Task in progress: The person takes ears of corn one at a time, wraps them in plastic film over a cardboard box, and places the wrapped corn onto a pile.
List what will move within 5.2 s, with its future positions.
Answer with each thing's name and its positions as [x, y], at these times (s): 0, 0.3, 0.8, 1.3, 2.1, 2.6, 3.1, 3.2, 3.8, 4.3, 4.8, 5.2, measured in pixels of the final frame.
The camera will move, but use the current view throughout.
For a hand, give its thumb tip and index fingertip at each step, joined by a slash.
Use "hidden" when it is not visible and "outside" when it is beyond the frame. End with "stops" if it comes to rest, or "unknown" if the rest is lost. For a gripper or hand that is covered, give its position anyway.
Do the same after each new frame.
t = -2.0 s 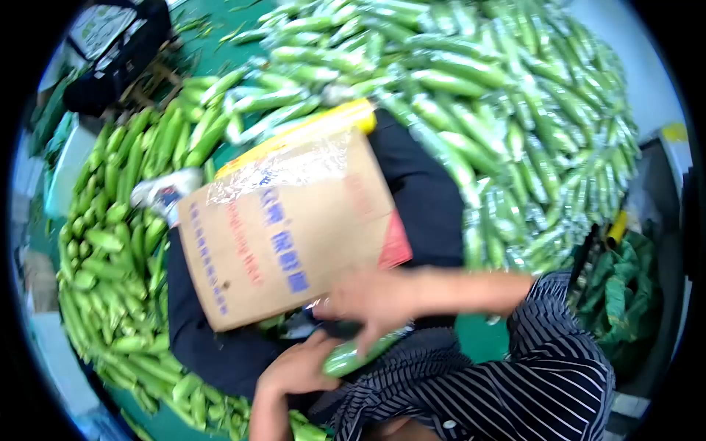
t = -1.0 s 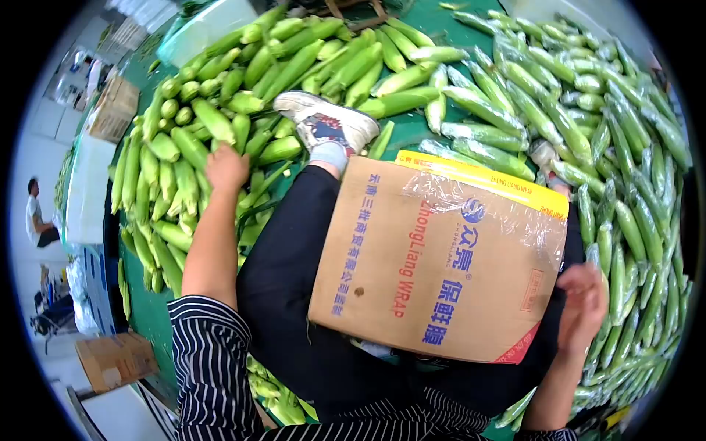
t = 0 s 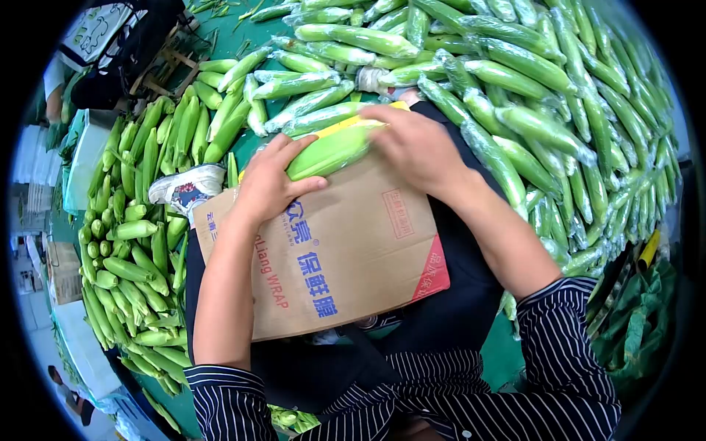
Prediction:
green ear of corn: [331, 152] [296, 147] [281, 212] [320, 248] [328, 272] [369, 385] [355, 343] [350, 327] [465, 163] [472, 155] [478, 162] [513, 190]
green ear of corn: hidden hidden hidden hidden hidden hidden hidden hidden hidden hidden [139, 321] [189, 282]
left hand: [321, 187]/[309, 135] [251, 204]/[239, 184] [196, 311]/[194, 306] [310, 245]/[295, 224] [312, 296]/[305, 272] [358, 399]/[356, 372] unknown
right hand: [377, 151]/[372, 122] [334, 165]/[333, 118] [331, 245]/[320, 181] [341, 267]/[326, 217] [283, 240]/[264, 206] [380, 393]/[351, 360] unknown

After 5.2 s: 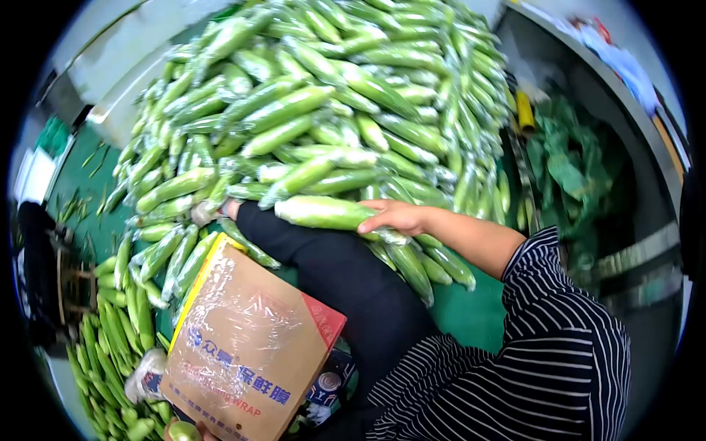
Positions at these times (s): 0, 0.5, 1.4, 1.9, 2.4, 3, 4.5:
green ear of corn: [329, 214] [402, 175] [404, 151] hidden hidden hidden hidden
green ear of corn: [184, 432] [216, 371] [219, 363] [209, 375] [221, 342] [206, 346] [271, 362]
left hand: [198, 424]/[166, 428] [223, 384]/[194, 365] [235, 380]/[199, 367] [222, 391]/[188, 374] [238, 344]/[212, 322] outside [282, 383]/[263, 365]
right hand: [361, 231]/[353, 211] [411, 201]/[424, 173] [384, 186]/[404, 162] [320, 314]/[291, 291] [271, 304]/[262, 299] [236, 331]/[204, 314] [210, 346]/[186, 330]

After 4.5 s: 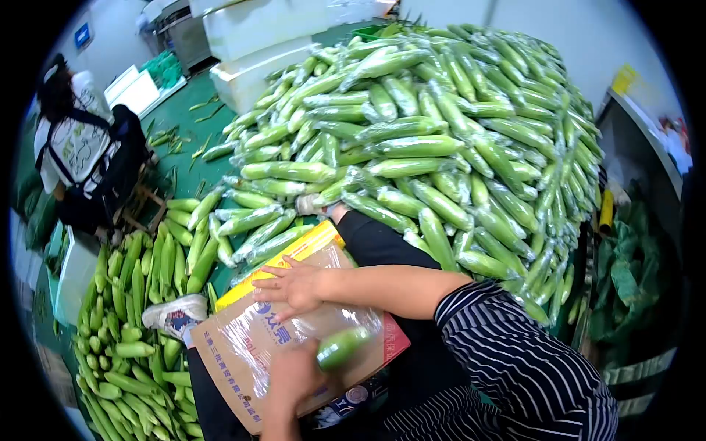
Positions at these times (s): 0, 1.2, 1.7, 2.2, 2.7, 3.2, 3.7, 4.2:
green ear of corn: hidden [155, 370] [158, 365] [285, 314] [270, 322] [299, 387] [249, 312] [383, 411]
left hand: [330, 375]/[319, 353] [164, 355]/[162, 348] [175, 361]/[168, 350] [289, 328]/[271, 301] [279, 366]/[258, 348] [295, 391]/[282, 379] [269, 317]/[265, 295] [369, 430]/[368, 408]
right hand: [276, 317]/[256, 294] [354, 187]/[349, 175] [349, 300]/[345, 287] [357, 307]/[353, 296] [305, 316]/[283, 289] [348, 375]/[311, 353] [283, 315]/[279, 287] [286, 323]/[265, 296]

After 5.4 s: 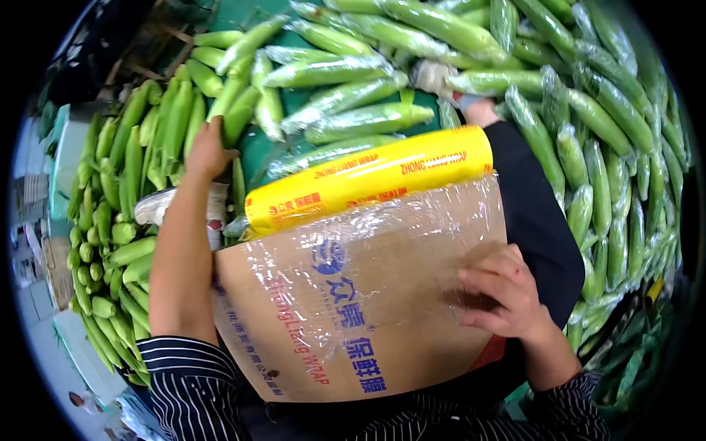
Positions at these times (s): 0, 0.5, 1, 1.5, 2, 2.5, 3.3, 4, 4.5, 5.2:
green ear of corn: [237, 116] [411, 296] [383, 279] [373, 368] [354, 299] [415, 348] [463, 433] hidden hidden hidden
green ear of corn: [141, 268] [141, 268] [141, 268] [141, 268] [141, 268] [141, 268] [141, 268] [152, 269] [104, 310] [366, 323]
left hand: [232, 152]/[219, 119] [345, 318]/[348, 275] [381, 327]/[371, 302] [271, 399]/[272, 391] [345, 228]/[316, 196] [384, 378]/[384, 342] outside [148, 288]/[142, 264] [141, 331]/[108, 327] [362, 353]/[340, 329]
right hand: [460, 316]/[463, 272] [481, 306]/[485, 295] [418, 281]/[429, 230] [418, 369]/[397, 355] [381, 321]/[391, 276] [380, 349]/[354, 266] [558, 382]/[538, 387] [486, 357]/[487, 338] [485, 355]/[484, 331] [416, 325]/[424, 288]

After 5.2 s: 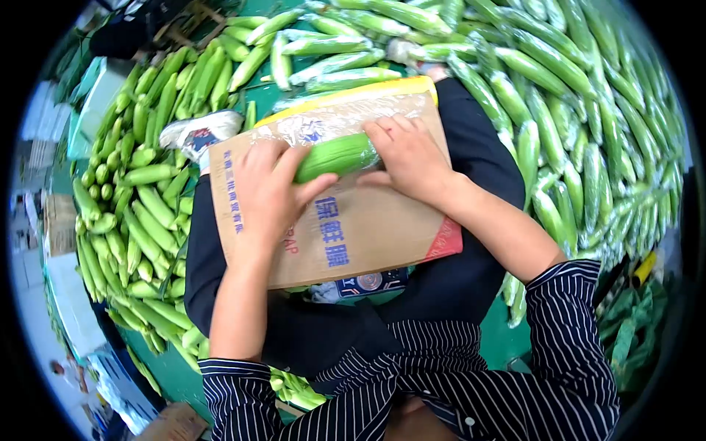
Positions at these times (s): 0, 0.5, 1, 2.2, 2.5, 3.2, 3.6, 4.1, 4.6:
green ear of corn: [329, 159] [334, 203] [319, 122] [367, 339] [360, 252] hidden hidden hidden hidden
green ear of corn: hidden hidden hidden hidden hidden [156, 174] [174, 169] [344, 167] [321, 176]
left hand: [325, 192]/[309, 145] [240, 248]/[240, 239] [318, 92]/[311, 75] [303, 357]/[309, 325] [345, 238]/[321, 186] [145, 180]/[148, 167] [176, 194]/[150, 167] [341, 194]/[327, 147] [262, 237]/[248, 212]
right hand: [368, 175]/[370, 132] [388, 219]/[371, 178] [346, 146]/[343, 96] [397, 347]/[389, 318] [383, 324]/[365, 252] [480, 177]/[478, 166] [429, 223]/[415, 187] [374, 176]/[372, 140] [364, 181]/[359, 144]

